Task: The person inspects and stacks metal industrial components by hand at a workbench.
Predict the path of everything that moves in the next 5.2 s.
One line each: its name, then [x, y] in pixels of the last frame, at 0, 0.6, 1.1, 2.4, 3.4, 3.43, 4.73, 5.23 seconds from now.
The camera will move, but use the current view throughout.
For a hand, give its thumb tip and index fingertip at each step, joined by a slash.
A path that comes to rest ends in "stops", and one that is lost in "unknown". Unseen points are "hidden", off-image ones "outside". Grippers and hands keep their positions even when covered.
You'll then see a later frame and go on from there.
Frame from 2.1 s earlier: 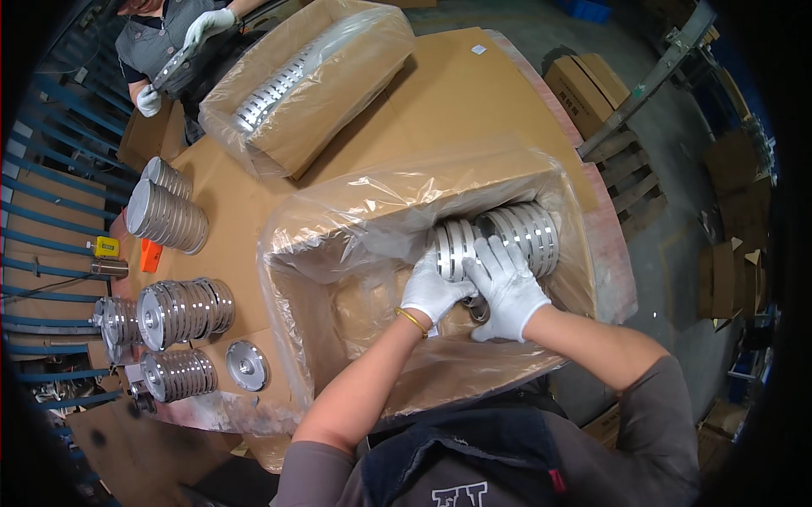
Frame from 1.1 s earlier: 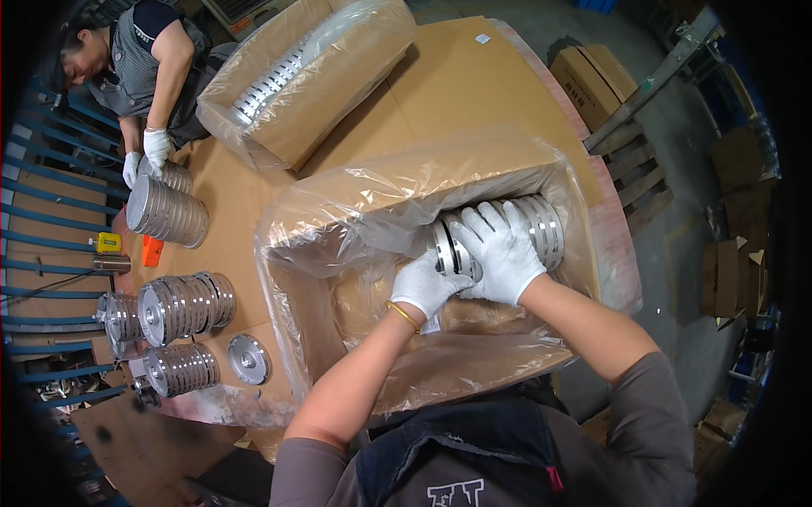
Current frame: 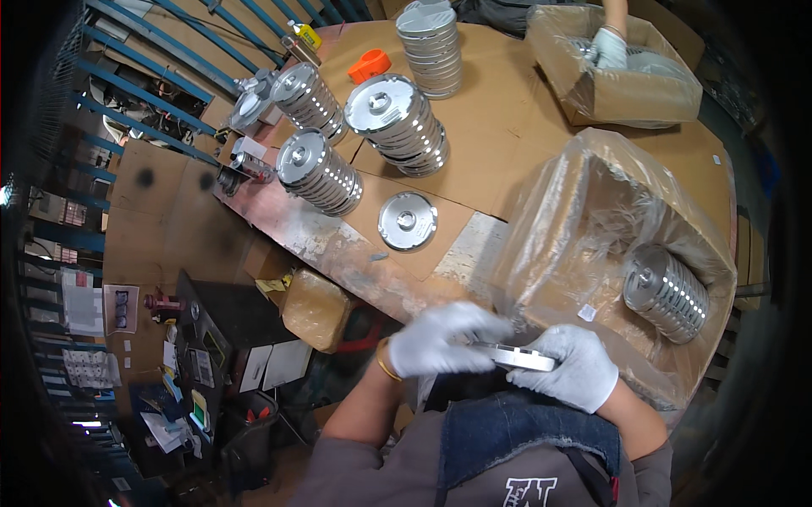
round silver metal disc: [523, 359] [432, 281] stops
small gray abrasive strip: [378, 256] [380, 264] [410, 257] [411, 253] [414, 253] [416, 253] [408, 257] [409, 258]
left hand: [477, 347]/[486, 322] [383, 273]/[379, 269] [413, 287]/[417, 278] [430, 280]/[418, 287] [431, 272]/[419, 277] [429, 263]/[419, 269] [431, 279]/[418, 282] [433, 279]/[426, 279]
right hand: [516, 383]/[520, 360] [427, 294]/[433, 293] [419, 286]/[426, 276] [427, 297]/[430, 298] stops

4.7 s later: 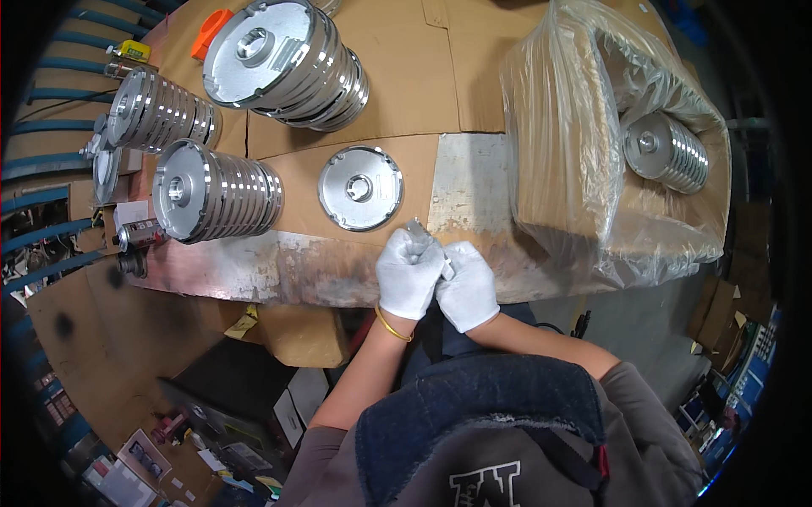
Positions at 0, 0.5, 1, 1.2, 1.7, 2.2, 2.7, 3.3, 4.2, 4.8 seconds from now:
round silver metal disc: [436, 255] [439, 250] [440, 258] [451, 243] [470, 225] [475, 238] [460, 246] hidden hidden hidden
round silver metal disc: [360, 188] [360, 188] [360, 188] [360, 188] [360, 187] [347, 210] [307, 274] [457, 329] [401, 261] [452, 269]
small gray abrasive strip: [415, 241] [414, 237] [326, 236] [301, 236] [297, 242] stops
left hand: [441, 244]/[428, 256] [440, 242]/[431, 246] [352, 211]/[349, 218] [316, 230]/[302, 221] [384, 242]/[380, 215] [316, 224]/[322, 211] [304, 326]/[308, 262] [347, 345]/[400, 265] [399, 310]/[407, 282] [239, 205]/[208, 188]
right hand: [437, 265]/[435, 260] [441, 262]/[440, 259] [442, 273]/[449, 269] [453, 262]/[460, 254] [477, 236]/[478, 216] [535, 196]/[488, 193] [513, 196]/[464, 198] [530, 200]/[458, 202] [504, 197]/[412, 240] [541, 233]/[460, 195]

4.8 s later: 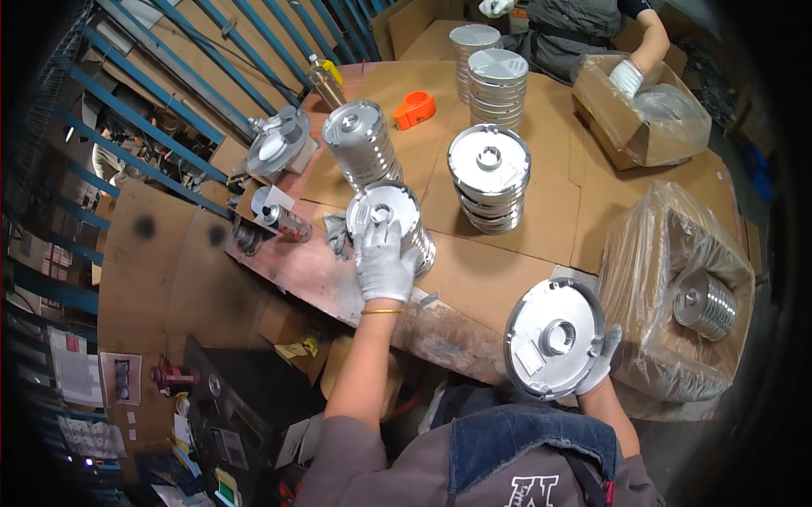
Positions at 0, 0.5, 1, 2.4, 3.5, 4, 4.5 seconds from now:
round silver metal disc: [554, 338] [534, 329] hidden hidden hidden hidden hidden
round silver metal disc: [383, 215] [405, 238] [529, 320] hidden hidden hidden hidden
round silver metal disc: hidden hidden [388, 223] [529, 330] [521, 337] hidden hidden
round silver metal disc: hidden hidden hidden [398, 227] [445, 273] [517, 338] [527, 345]
left hand: [412, 250]/[398, 226] [349, 261]/[365, 243] [512, 390]/[518, 368] [511, 398]/[518, 380] [386, 306]/[403, 284] [455, 312]/[451, 293] [384, 261]/[381, 252]
right hand: [609, 328]/[567, 300] [598, 313]/[542, 299] [594, 311]/[527, 298] [593, 323]/[527, 309] [585, 323]/[527, 313] [587, 327]/[533, 316] [591, 330]/[540, 317]

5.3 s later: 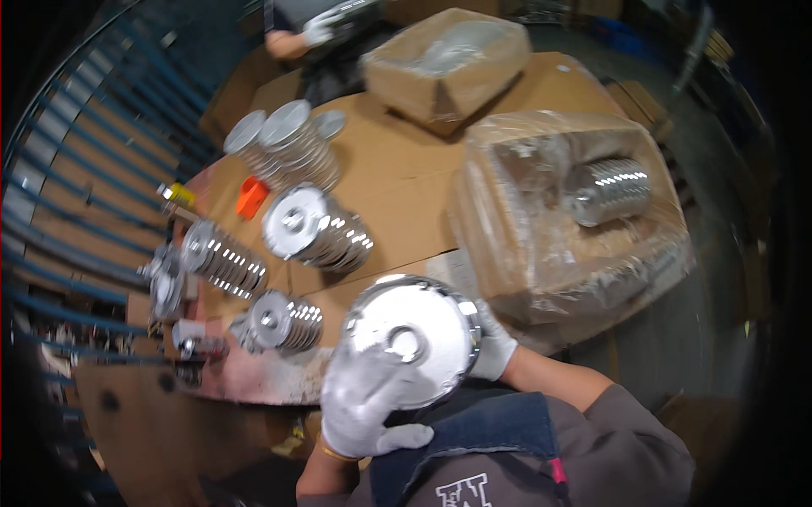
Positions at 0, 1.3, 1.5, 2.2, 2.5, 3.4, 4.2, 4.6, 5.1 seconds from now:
short stack of silver discs: [416, 346] [568, 194] [561, 198] [558, 207] [557, 205] [564, 201] [557, 204] [559, 214] [557, 219]
left hand: [440, 434]/[418, 372] [547, 199]/[537, 184] [540, 200]/[531, 198] [543, 198]/[512, 200] [540, 194]/[509, 196] [578, 236]/[571, 189] [545, 203]/[521, 183] [545, 205]/[535, 203] [544, 205]/[531, 205]
right hand: [482, 298]/[423, 311] [582, 157]/[580, 157] [593, 210]/[589, 163] [589, 239]/[571, 190] [596, 228]/[578, 193] [592, 231]/[580, 187] [591, 212]/[583, 180] [588, 239]/[571, 192] [588, 245]/[570, 204]

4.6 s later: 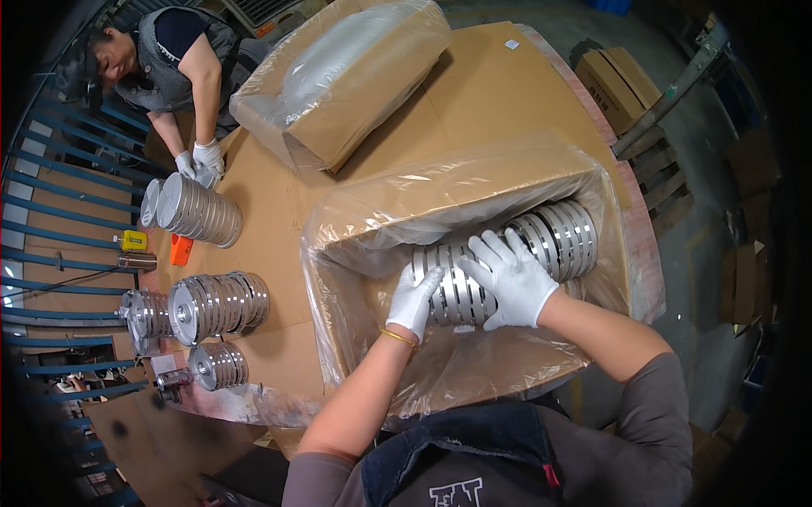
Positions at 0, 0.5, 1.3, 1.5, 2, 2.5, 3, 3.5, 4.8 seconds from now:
round silver metal disc: [202, 366] [202, 366] [202, 366] [202, 366] [202, 366] [202, 366] [202, 366] [202, 366] [253, 378]
short stack of silver discs: [453, 284] [452, 287] [455, 276] [458, 277] [459, 265] [459, 261] [454, 273] [437, 283] [433, 294]
left hand: [437, 271]/[432, 260] [439, 268]/[430, 259] [437, 257]/[415, 252] [458, 267]/[415, 248] [472, 296]/[449, 238] [456, 298]/[437, 265] [380, 337]/[358, 299] [255, 375]/[234, 366] [210, 400]/[217, 384]
right hand: [486, 320]/[469, 261] [488, 324]/[464, 277] [495, 314]/[473, 256] [508, 302]/[481, 304] [483, 315]/[468, 260] [476, 298]/[462, 243] [468, 314]/[438, 273] [466, 308]/[437, 265] [251, 379]/[252, 373]

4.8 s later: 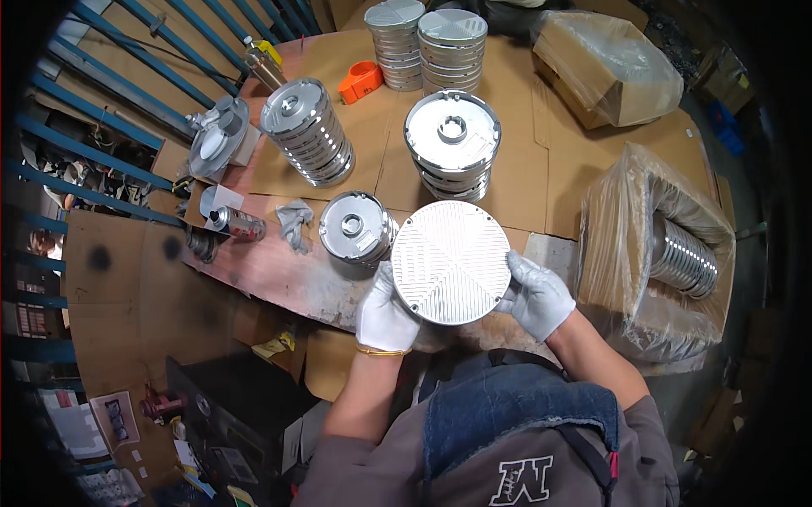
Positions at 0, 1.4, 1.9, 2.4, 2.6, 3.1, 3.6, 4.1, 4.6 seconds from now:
round silver metal disc: [450, 262] [478, 291] [466, 292] [464, 292] [468, 291] stops
left hand: [379, 267]/[406, 248] [463, 288]/[461, 282] [483, 289]/[477, 292] [468, 259]/[465, 267] [487, 277]/[481, 283] [474, 263]/[468, 271] [470, 263]/[465, 270] [490, 277]/[483, 283] [479, 283]/[472, 287]
right hand: [514, 255]/[490, 252] [491, 306]/[503, 258] [486, 314]/[495, 262] [488, 302]/[492, 260] [488, 301]/[498, 258] [485, 311]/[495, 259] [484, 309]/[496, 258] [489, 301]/[500, 253] [487, 312]/[499, 259]

